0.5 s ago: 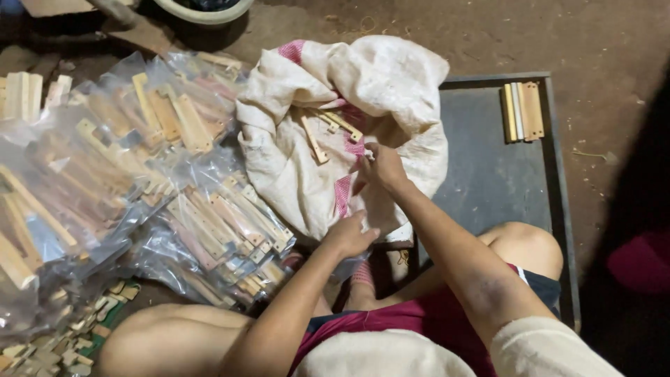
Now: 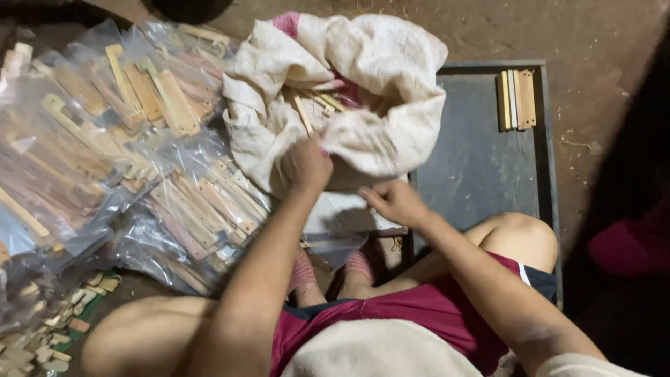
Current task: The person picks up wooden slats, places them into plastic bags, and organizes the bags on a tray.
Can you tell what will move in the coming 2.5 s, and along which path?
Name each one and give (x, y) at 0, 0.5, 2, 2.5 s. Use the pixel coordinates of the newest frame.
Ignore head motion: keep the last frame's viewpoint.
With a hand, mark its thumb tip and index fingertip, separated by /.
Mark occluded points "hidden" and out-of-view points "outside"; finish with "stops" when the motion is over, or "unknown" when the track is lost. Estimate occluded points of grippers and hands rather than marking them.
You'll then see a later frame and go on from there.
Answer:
white woven sack with pink stripe: (335, 99) (332, 113) (309, 133) (309, 133)
small empty clear plastic bag: (337, 249) (344, 238) (313, 192) (352, 188)
left hand: (321, 155)/(322, 140) (317, 174)/(319, 164) (332, 183)/(326, 198) (349, 178)/(357, 167)
right hand: (364, 195)/(374, 211) (355, 222)/(361, 220) (318, 208)/(333, 202) (370, 156)/(380, 168)

